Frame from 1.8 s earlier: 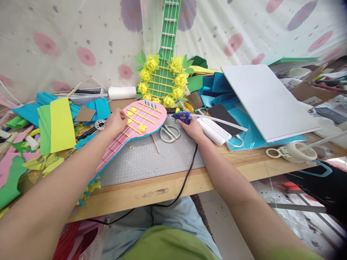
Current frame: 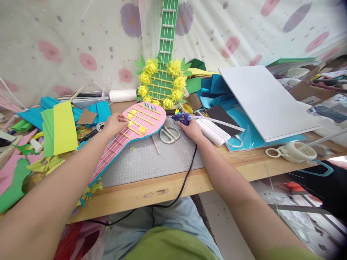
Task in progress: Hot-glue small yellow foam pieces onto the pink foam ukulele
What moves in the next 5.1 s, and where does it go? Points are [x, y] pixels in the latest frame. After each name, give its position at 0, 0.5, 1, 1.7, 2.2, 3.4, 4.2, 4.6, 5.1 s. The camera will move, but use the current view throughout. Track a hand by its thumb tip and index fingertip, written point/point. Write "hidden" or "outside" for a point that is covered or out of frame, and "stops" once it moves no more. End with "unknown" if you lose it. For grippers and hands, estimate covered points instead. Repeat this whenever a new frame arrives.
left hand: [128, 124]/[124, 120] [125, 122]/[123, 121] [125, 123]/[123, 125] [122, 119]/[120, 117] [131, 112]/[133, 110] [129, 125]/[126, 124] [128, 110]/[126, 107] [134, 117]/[129, 111] [133, 117]/[130, 111]

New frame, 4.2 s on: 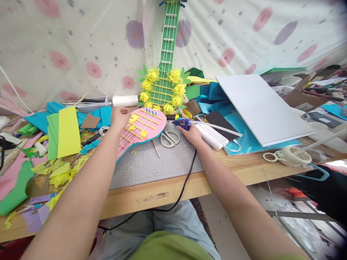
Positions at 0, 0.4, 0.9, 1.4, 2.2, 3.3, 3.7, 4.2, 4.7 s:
blue hot glue gun: [183, 123] [183, 123] [183, 123] [183, 123] [183, 123] [168, 130] stops
small yellow foam piece: [131, 128] [131, 128] [131, 128] [131, 128] hidden [143, 133] stops
left hand: [130, 115]/[129, 112] [135, 121]/[132, 116] [135, 121]/[132, 116] [131, 130]/[128, 129] unknown
right hand: [179, 127]/[183, 127] [178, 127]/[183, 128] [178, 127]/[183, 128] [178, 127]/[183, 129] [178, 127]/[183, 128] [163, 135]/[168, 139] stops

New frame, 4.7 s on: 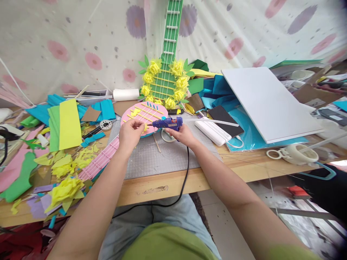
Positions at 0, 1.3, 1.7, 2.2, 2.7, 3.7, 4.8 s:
blue hot glue gun: [169, 123] [179, 116] [186, 117] stops
small yellow foam piece: [145, 127] [148, 126] [141, 123] [138, 126] [149, 119] [142, 118] [146, 128]
left hand: [144, 125]/[144, 127] [148, 125]/[145, 125] [142, 123]/[137, 121] [140, 127]/[137, 126] [151, 119]/[145, 117] [142, 120]/[136, 116] [113, 124]/[106, 117]
right hand: [164, 129]/[169, 132] [172, 121]/[177, 128] [181, 121]/[186, 122] [185, 131]/[196, 132] [156, 124]/[159, 123] [141, 120]/[146, 120] [153, 130]/[152, 125]

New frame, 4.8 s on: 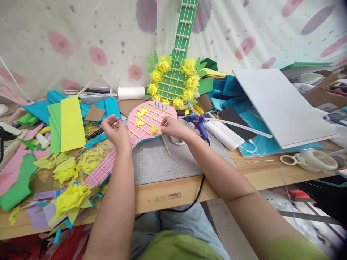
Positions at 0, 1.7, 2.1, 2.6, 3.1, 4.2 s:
left hand: [120, 124]/[113, 117] [119, 124]/[114, 117] [120, 125]/[115, 118] [120, 124]/[114, 118] [120, 124]/[114, 118] [117, 118]/[118, 119]
right hand: [163, 131]/[162, 126] [161, 135]/[158, 127] [159, 133]/[158, 126] [160, 134]/[158, 127] [159, 133]/[158, 126] [231, 129]/[230, 120]

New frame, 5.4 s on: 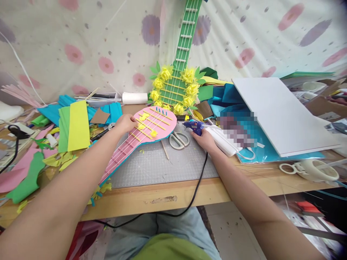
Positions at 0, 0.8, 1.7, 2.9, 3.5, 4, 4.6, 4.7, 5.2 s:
blue hot glue gun: [195, 126] [195, 127] [173, 129] [172, 129] [198, 120] [193, 125] stops
small yellow foam piece: [140, 126] [136, 121] [139, 127] [148, 131] [144, 129] [144, 129] [145, 132] [147, 134] [152, 134]
left hand: [140, 124]/[134, 122] [135, 121]/[134, 118] [141, 130]/[131, 123] [146, 131]/[137, 125] [142, 130]/[140, 127] [141, 130]/[142, 128] [143, 131]/[144, 130] [145, 135]/[146, 134] [147, 137]/[151, 132]
right hand: [192, 132]/[194, 133] [192, 132]/[194, 133] [166, 134]/[168, 132] [165, 134]/[166, 132] [193, 122]/[195, 127] [187, 128]/[192, 130] stops

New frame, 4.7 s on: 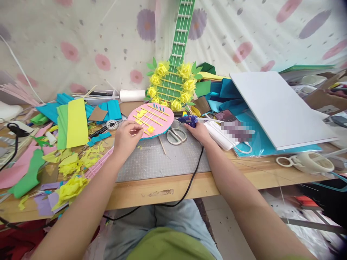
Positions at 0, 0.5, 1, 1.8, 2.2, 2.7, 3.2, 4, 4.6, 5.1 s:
small yellow foam piece: [144, 129] [148, 129] [152, 131] hidden hidden [152, 131] stops
left hand: [142, 130]/[143, 129] [144, 133]/[148, 127] [151, 134]/[153, 129] [153, 131]/[158, 122] [153, 131]/[158, 121] [152, 131]/[160, 115] [153, 131]/[157, 112] [155, 131]/[155, 112] [152, 131]/[152, 114] [144, 136]/[153, 120]

